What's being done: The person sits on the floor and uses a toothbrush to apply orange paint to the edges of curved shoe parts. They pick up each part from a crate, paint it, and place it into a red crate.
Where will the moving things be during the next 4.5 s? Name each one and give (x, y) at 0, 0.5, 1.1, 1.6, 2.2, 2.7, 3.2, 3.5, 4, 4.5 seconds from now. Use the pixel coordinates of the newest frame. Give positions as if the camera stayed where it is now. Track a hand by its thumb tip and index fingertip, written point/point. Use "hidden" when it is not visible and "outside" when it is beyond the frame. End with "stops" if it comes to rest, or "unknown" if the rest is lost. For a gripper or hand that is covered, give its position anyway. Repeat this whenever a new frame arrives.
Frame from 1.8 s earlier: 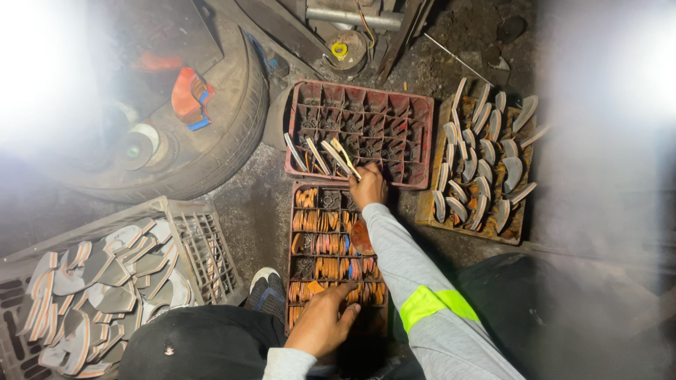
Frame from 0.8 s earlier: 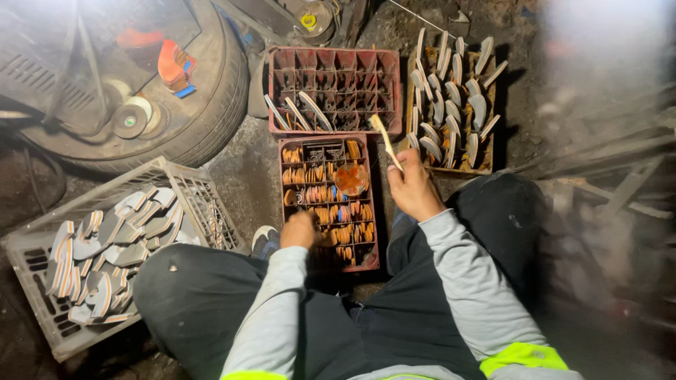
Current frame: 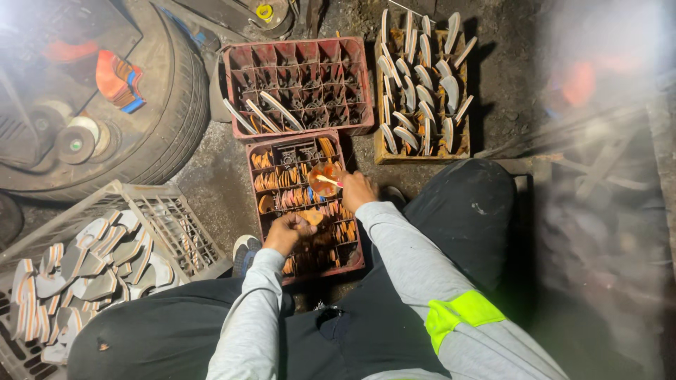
cream and red toothbrush: (333, 182) (343, 188) (389, 153) (349, 227) (383, 173) (296, 237) (313, 212) (307, 223) (309, 224) (318, 205)
curved orange shoe part: (309, 216) (287, 203) (231, 261) (208, 237) (231, 235) (262, 238) (270, 240) (282, 244) (273, 236) (272, 233)
left hand: (313, 229)/(305, 228) (276, 223)/(271, 209) (231, 267)/(239, 252) (194, 250)/(221, 243) (220, 249)/(230, 222) (242, 245)/(261, 221) (250, 246)/(269, 223) (263, 248)/(281, 229) (255, 242)/(270, 228) (251, 241)/(267, 228)
right hand: (351, 188)/(341, 173) (361, 189)/(363, 193) (411, 178)/(397, 177) (356, 231)/(364, 225) (387, 215)/(381, 206) (320, 240)/(316, 234) (332, 219)/(333, 214) (326, 226)/(326, 222) (328, 227)/(327, 223) (335, 214)/(337, 210)

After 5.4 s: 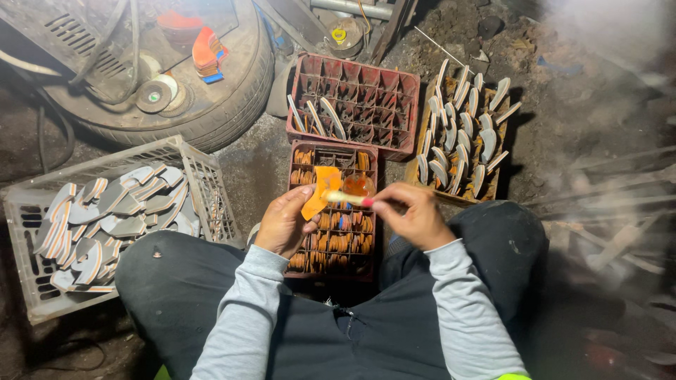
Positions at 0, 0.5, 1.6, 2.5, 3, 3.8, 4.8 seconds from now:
cream and red toothbrush: (357, 199) (353, 202) (376, 176) (352, 182) (386, 164) (366, 190) (376, 198)
curved orange shoe part: (322, 191) (330, 193) (328, 193) (312, 186) (335, 196) (292, 175) (303, 178)
left hand: (306, 191)/(319, 188) (312, 194)/(325, 192) (311, 194)/(328, 190) (320, 199)/(315, 173) (309, 197)/(326, 190) (279, 189)/(283, 175) (291, 188)/(296, 175)
right hand: (376, 205)/(376, 202) (370, 205)/(372, 200) (390, 185)/(389, 182) (342, 203)/(334, 213) (371, 192)/(371, 200) (378, 205)/(381, 196) (391, 199)/(393, 199)

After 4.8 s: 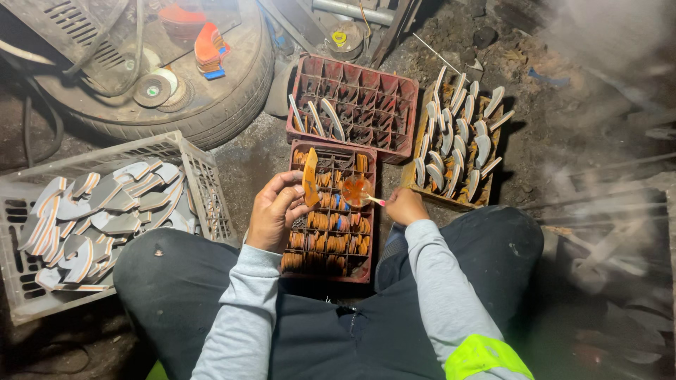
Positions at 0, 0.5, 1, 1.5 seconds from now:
cream and red toothbrush: (375, 201) (363, 234) (369, 178) (375, 176)
left hand: (298, 187)/(302, 175) (296, 186)/(300, 174) (286, 182)/(301, 168) (299, 185)/(319, 177)
right hand: (390, 202)/(391, 202) (382, 231)/(378, 230) (390, 197)/(387, 185) (392, 190)/(389, 182)

